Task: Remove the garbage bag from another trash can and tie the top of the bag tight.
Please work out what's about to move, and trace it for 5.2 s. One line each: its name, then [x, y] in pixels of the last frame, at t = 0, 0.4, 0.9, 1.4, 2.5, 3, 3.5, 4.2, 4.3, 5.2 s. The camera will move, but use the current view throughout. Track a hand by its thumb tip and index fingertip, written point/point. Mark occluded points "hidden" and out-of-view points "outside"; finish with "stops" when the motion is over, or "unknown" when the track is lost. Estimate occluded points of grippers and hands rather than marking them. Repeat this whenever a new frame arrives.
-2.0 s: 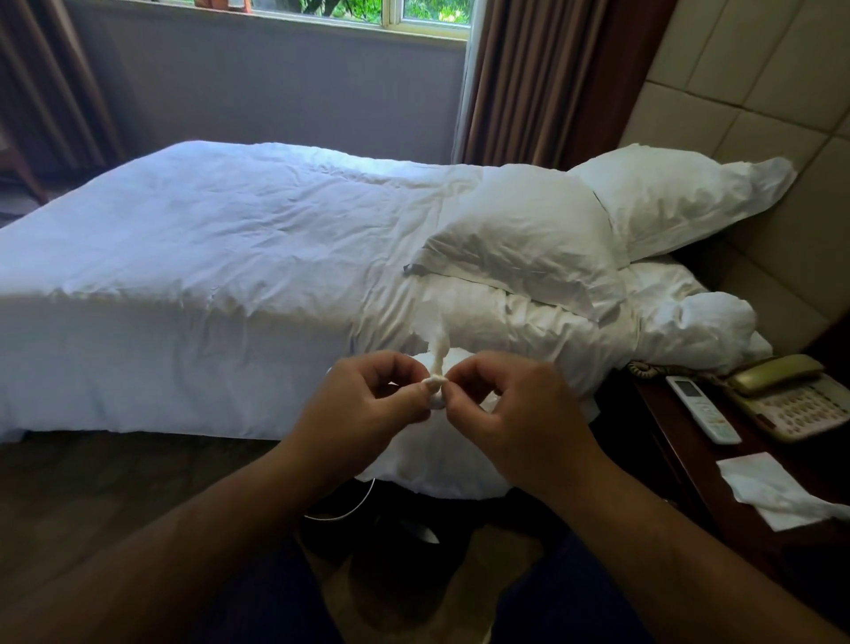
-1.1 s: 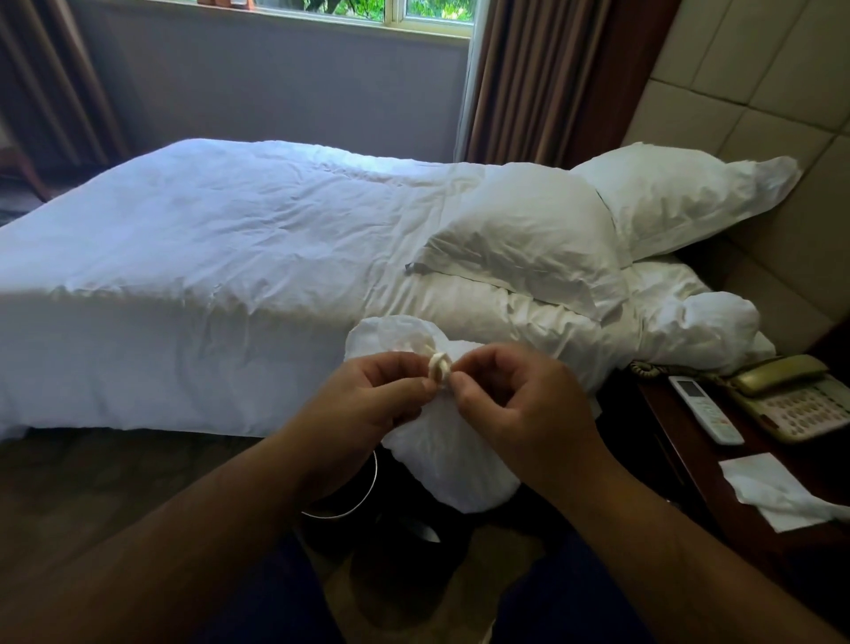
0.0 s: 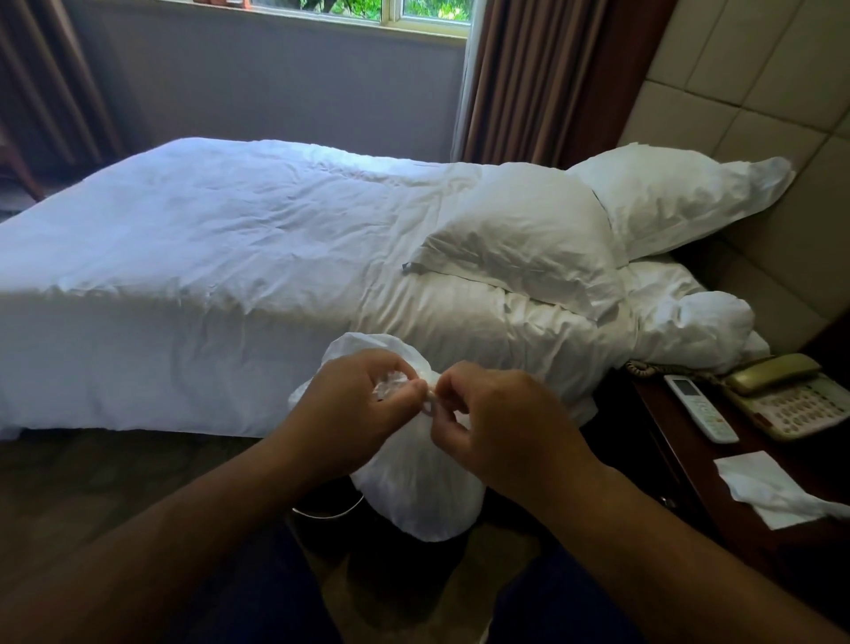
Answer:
white plastic garbage bag: [414, 458] [402, 456] [402, 476] [383, 465] [404, 423] [368, 365] [286, 189] outside outside outside
left hand: [424, 379]/[424, 394] [386, 371]/[411, 368] [440, 414]/[433, 407] [409, 384]/[399, 396] [413, 388]/[414, 379] [376, 372]/[368, 364] [302, 205]/[303, 219] outside outside outside
right hand: [423, 401]/[439, 405] [428, 395]/[431, 404] [433, 402]/[441, 411] [453, 420]/[461, 430] [439, 387]/[439, 391] [395, 349]/[392, 351] [313, 177]/[315, 175] outside outside outside

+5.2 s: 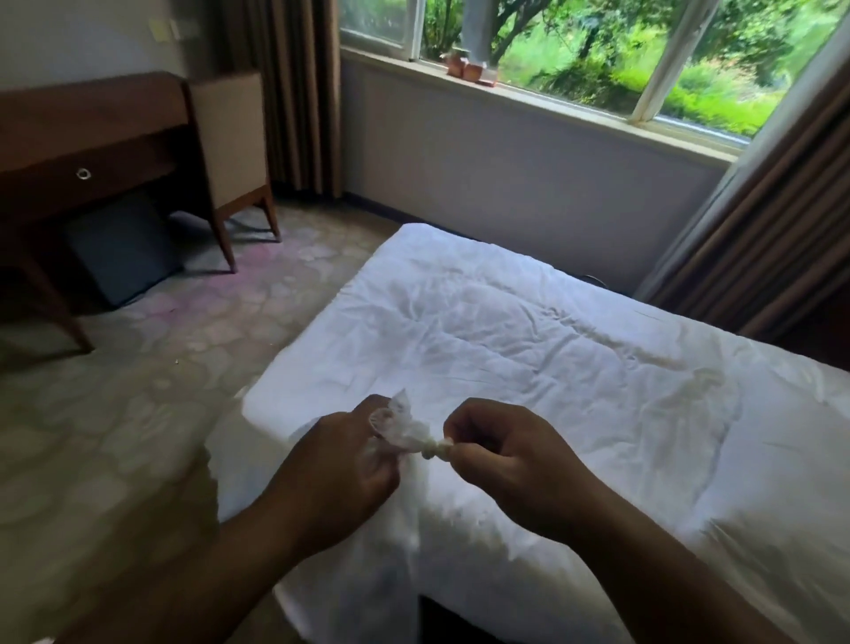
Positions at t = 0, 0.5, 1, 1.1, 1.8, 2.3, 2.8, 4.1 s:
white plastic garbage bag: [372, 542] [134, 397] outside outside outside outside hidden hidden
left hand: [397, 451]/[408, 439] [100, 366]/[82, 340] outside outside outside outside unknown
right hand: [445, 447]/[462, 464] [123, 329]/[125, 333] outside outside outside outside unknown

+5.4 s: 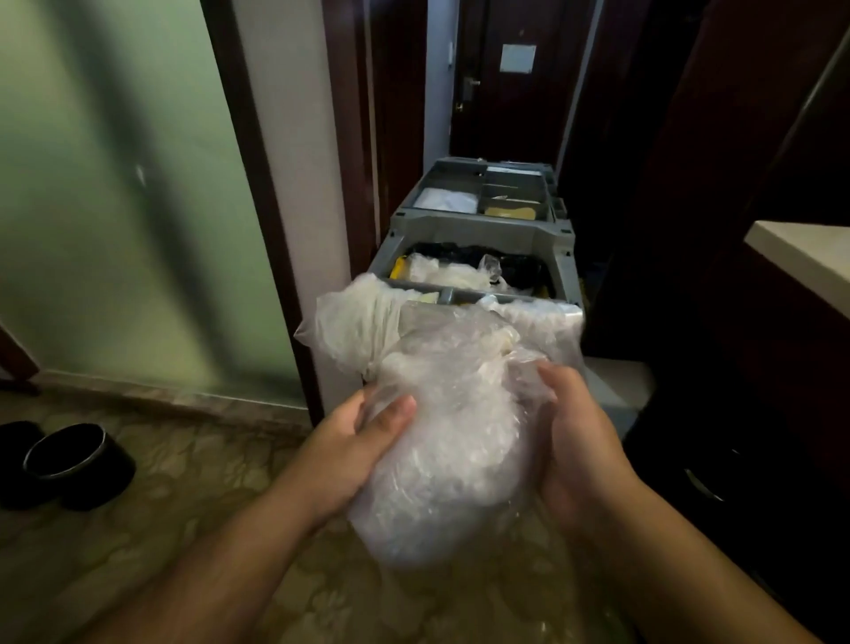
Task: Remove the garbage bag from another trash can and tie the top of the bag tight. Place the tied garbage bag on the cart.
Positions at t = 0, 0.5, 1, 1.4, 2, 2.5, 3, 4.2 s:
white plastic garbage bag: [452, 436] [456, 300] [483, 256] [488, 200] [505, 218] [490, 262] [497, 255] hidden
left hand: [414, 406]/[413, 385] [429, 258]/[432, 249] [456, 217]/[464, 222] [476, 198]/[471, 197] [491, 210]/[491, 203] [477, 266]/[474, 275] [479, 245]/[482, 243] [745, 535]/[722, 547]
right hand: [528, 362]/[495, 372] [505, 250]/[496, 268] [528, 222]/[524, 230] [499, 199]/[512, 182] [516, 225]/[527, 209] [500, 277]/[505, 266] [517, 265]/[520, 259] outside

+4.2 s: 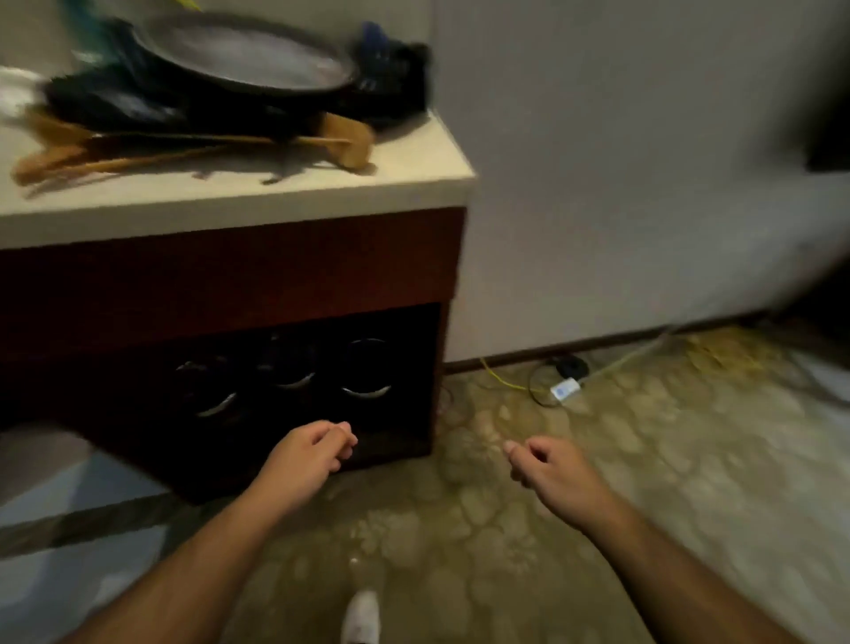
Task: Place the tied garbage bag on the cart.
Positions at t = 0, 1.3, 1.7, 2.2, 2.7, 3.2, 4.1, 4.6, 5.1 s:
left hand: [344, 425]/[357, 447] [781, 419]/[771, 439] [839, 394]/[830, 415] outside outside outside outside outside outside
right hand: [505, 446]/[519, 483] outside outside outside outside outside outside outside outside

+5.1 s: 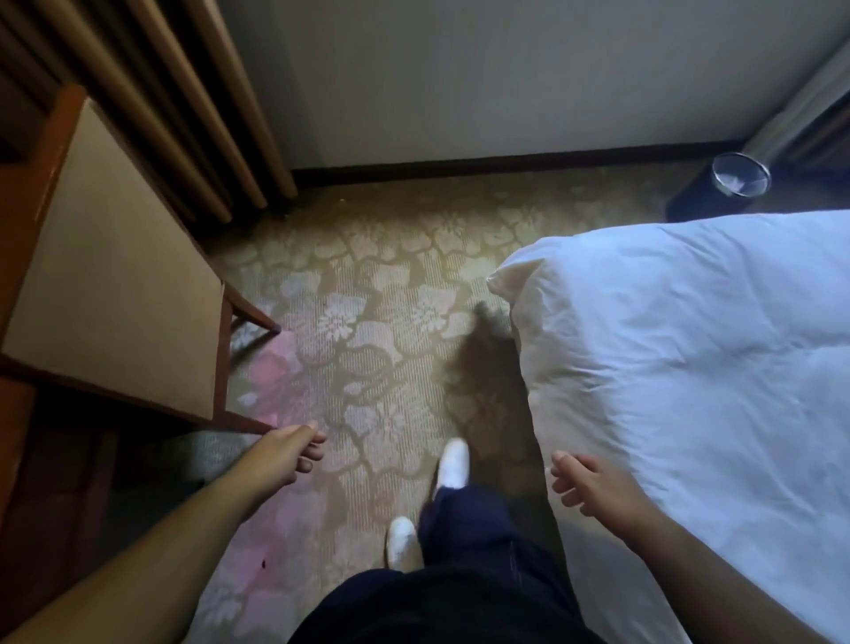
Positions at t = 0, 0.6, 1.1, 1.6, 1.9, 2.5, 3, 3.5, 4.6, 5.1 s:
left hand: [311, 424]/[323, 444] [339, 240]/[351, 256] [381, 110]/[387, 127] [478, 45]/[476, 63] [547, 12]/[544, 30] [703, 12]/[693, 25] [814, 30]/[798, 43] [828, 26]/[819, 41] outside [848, 78]/outside
right hand: [556, 456]/[553, 484] [533, 223]/[529, 246] [557, 119]/[552, 138] [612, 98]/[601, 113] [663, 67]/[652, 81] [800, 54]/[785, 63] outside/[848, 106] outside outside outside

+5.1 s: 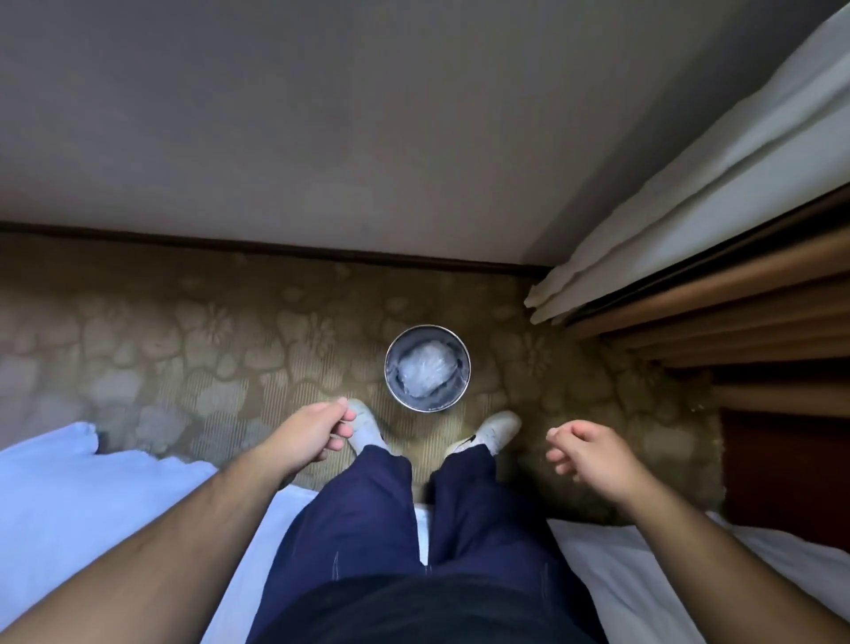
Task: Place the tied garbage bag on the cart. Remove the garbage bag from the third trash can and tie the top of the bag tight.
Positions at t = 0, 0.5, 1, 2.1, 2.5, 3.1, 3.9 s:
left hand: [344, 400]/[354, 419] [338, 409]/[349, 422] [345, 449]/[357, 455] [391, 371]/[377, 376] [394, 369]/[375, 358] [392, 366]/[381, 369] [377, 401]/[387, 387]
right hand: [551, 432]/[550, 450] [491, 434]/[486, 443] [482, 467]/[478, 473] [472, 386]/[477, 381] [461, 382]/[477, 371] [463, 388]/[461, 387] [472, 406]/[463, 408]

